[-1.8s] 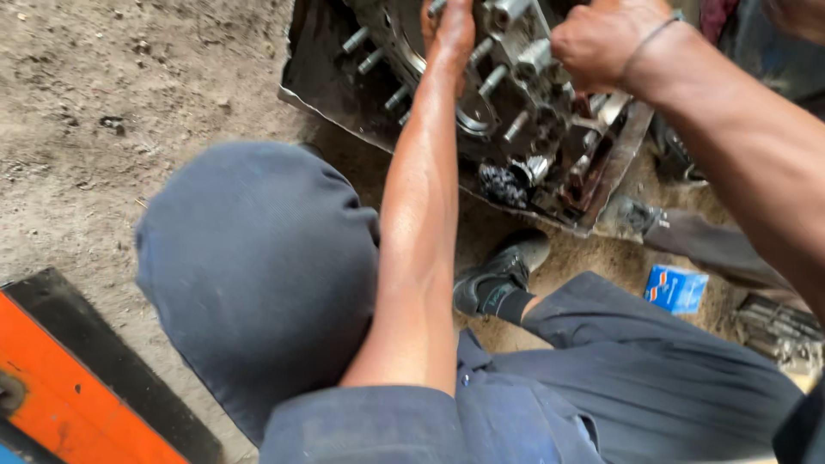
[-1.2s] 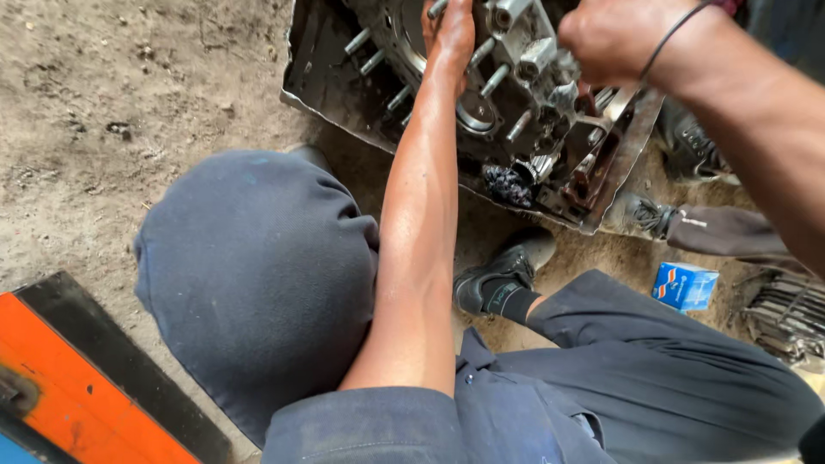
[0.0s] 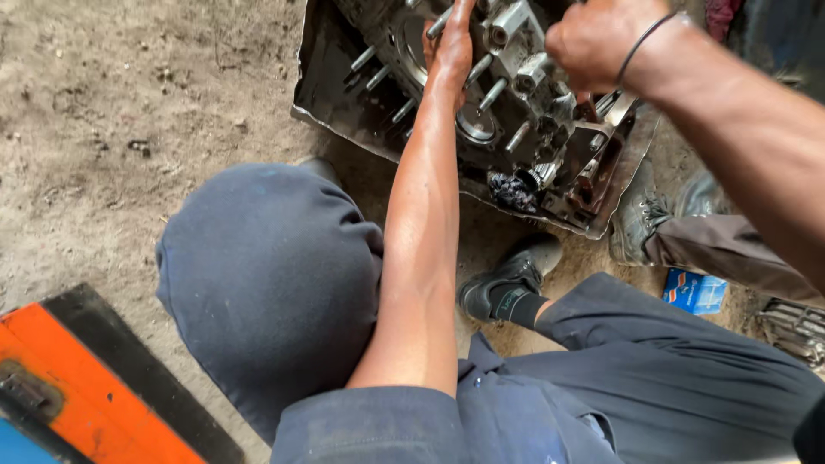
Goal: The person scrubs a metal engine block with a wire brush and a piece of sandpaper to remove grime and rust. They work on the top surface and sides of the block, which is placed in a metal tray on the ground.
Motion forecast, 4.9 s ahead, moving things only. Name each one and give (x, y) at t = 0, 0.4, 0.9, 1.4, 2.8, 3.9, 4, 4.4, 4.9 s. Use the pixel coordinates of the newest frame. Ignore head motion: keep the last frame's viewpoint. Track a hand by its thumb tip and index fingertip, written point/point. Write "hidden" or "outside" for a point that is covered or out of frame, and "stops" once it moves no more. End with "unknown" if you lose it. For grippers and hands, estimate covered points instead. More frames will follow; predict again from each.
metal engine block with studs: (474, 71) (475, 66) (476, 66) (466, 52) (462, 58) (462, 55) (453, 54) (455, 54) (457, 44)
silvery sheet of sandpaper: hidden hidden hidden (580, 74) (562, 66) (561, 69) (556, 77) (562, 73) hidden
left hand: (470, 1)/(447, 15) (467, 7)/outside (470, 2)/(433, 15) outside (464, 2)/outside outside outside stops
right hand: (579, 89)/(589, 70) (584, 81)/(603, 69) (592, 76)/(591, 61) (607, 85)/(591, 67) (582, 90)/(589, 64) (577, 92)/(589, 63) (578, 91)/(599, 69) (607, 53)/(574, 49) (588, 85)/(552, 75)

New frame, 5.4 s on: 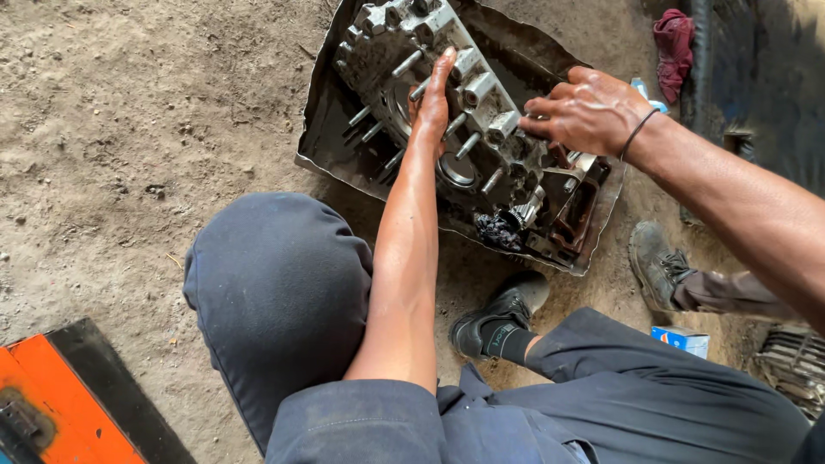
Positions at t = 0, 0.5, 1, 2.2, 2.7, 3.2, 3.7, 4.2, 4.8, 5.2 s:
metal engine block with studs: (445, 103) (445, 104) (444, 179) (421, 142) (414, 131) (417, 133) (423, 135) (424, 129) (407, 114) (424, 111)
silvery sheet of sandpaper: hidden hidden hidden (589, 124) (602, 104) (629, 78) (564, 139) (566, 134) (588, 140) (601, 138)
left hand: (452, 58)/(444, 57) (454, 60)/(450, 57) (432, 118)/(432, 102) (378, 71)/(382, 112) (372, 58)/(370, 103) (383, 69)/(379, 106) (414, 86)/(393, 88) (418, 85)/(390, 84) (407, 85)/(384, 102) (429, 81)/(410, 99)
right hand: (556, 132)/(517, 117) (581, 141)/(536, 138) (596, 222)/(552, 211) (598, 140)/(602, 137) (612, 111)/(638, 42) (615, 100)/(629, 72) (561, 144)/(568, 121) (558, 141)/(566, 117) (597, 149)/(583, 147) (606, 149)/(608, 123)

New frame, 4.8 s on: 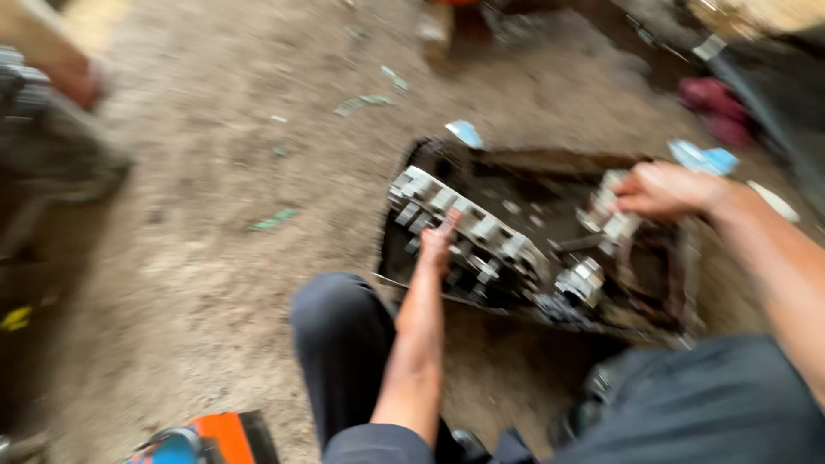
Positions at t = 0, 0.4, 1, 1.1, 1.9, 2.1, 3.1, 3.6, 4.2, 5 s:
metal engine block with studs: (467, 235) (471, 229) (473, 222) (473, 222) (463, 210) (462, 205) (460, 206) (460, 211) (465, 221) (464, 223)
silvery sheet of sandpaper: (608, 204) (616, 198) (613, 203) (596, 191) (520, 243) (516, 243) (521, 245) (529, 240) (524, 243) (519, 235)
left hand: (456, 216)/(451, 232) (463, 210)/(462, 225) (468, 203)/(469, 220) (470, 204)/(466, 213) (474, 200)/(465, 204) (476, 199)/(466, 202) (473, 198)/(462, 210) (474, 203)/(463, 206) (474, 204)/(450, 212) (473, 203)/(461, 208)
right hand: (616, 209)/(612, 210) (618, 206)/(622, 184) (614, 214)/(617, 192) (608, 205)/(605, 192) (534, 234)/(534, 240) (531, 234)/(531, 237) (537, 240)/(533, 240) (539, 228)/(575, 188) (532, 228)/(542, 217) (510, 232)/(557, 200)

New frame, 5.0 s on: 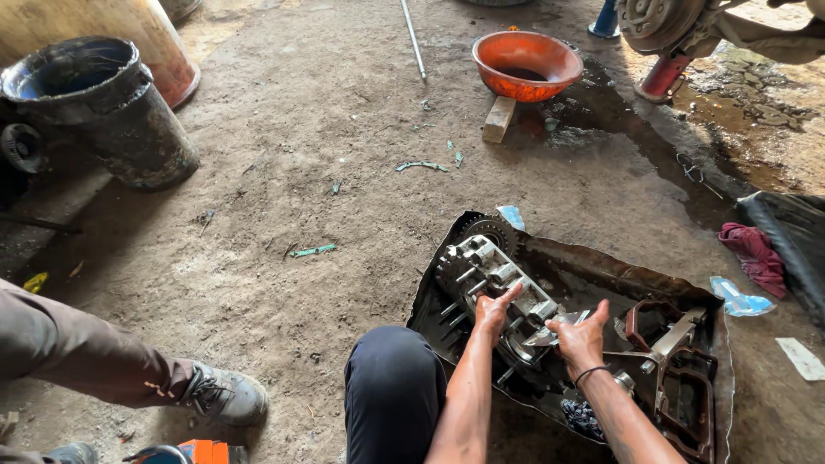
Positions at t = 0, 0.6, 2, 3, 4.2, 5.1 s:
silvery sheet of sandpaper: (557, 330) (549, 335) (581, 353) (577, 348) (580, 354) (581, 355)
left hand: (519, 286)/(501, 287) (510, 286)/(500, 284) (514, 298)/(513, 297) (528, 289)/(512, 291) (528, 290)/(510, 297) (530, 290)/(522, 306)
right hand: (550, 325)/(602, 305) (548, 326)/(552, 341) (576, 345)/(573, 343) (580, 344)/(575, 350) (582, 349)/(574, 352) (587, 344)/(580, 353)

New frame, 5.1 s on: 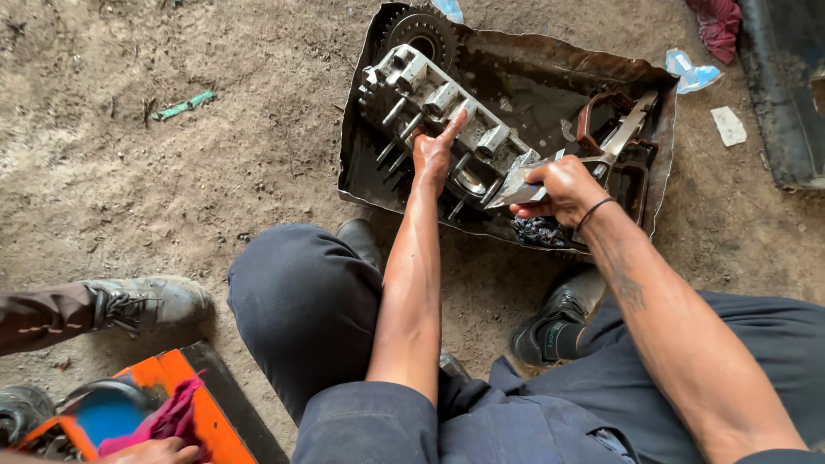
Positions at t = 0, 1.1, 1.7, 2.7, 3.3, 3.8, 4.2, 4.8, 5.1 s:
silvery sheet of sandpaper: (521, 184) (512, 178) (513, 172) (511, 180) (511, 177) (508, 179) (511, 179) (506, 181) (504, 184)
right hand: (528, 172)/(520, 182) (520, 165)/(511, 176) (515, 163)/(508, 174) (517, 171)/(507, 181) (516, 171)/(506, 178) (515, 171)/(503, 180) stops

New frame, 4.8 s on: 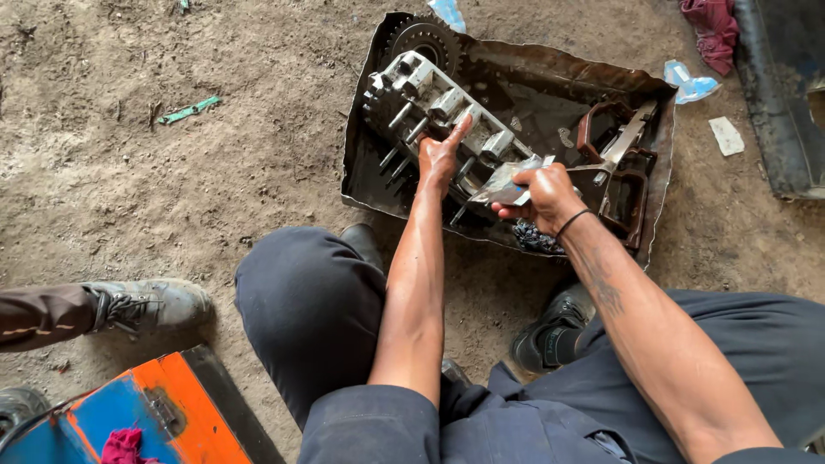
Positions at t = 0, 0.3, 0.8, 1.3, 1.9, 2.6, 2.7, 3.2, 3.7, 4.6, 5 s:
metal engine block with studs: (449, 126) (446, 131) (452, 131) (451, 133) (450, 133) (445, 133) (446, 131) (444, 134) (446, 137) (441, 144) (444, 132)
silvery sheet of sandpaper: (509, 182) (507, 185) (511, 180) (519, 174) (514, 177) (517, 180) (513, 178) (518, 180) (531, 157) (543, 156) (511, 176)
left hand: (469, 122)/(464, 133) (467, 123)/(462, 134) (468, 123)/(459, 142) (470, 124)/(445, 121) (467, 128)/(444, 121) (462, 127)/(437, 136) (462, 127)/(445, 134) (461, 128)/(444, 129) (463, 131)/(439, 126) (456, 128)/(440, 130) (459, 125)/(445, 135)
right hand: (518, 172)/(509, 181) (516, 177)/(506, 186) (515, 172)/(507, 178) (521, 170)/(512, 172) (517, 172)/(513, 176) (525, 173)/(515, 179) (519, 170)/(510, 179) (519, 173)/(513, 175) (533, 158)/(537, 136) (543, 150)/(548, 127) (517, 170)/(523, 154)

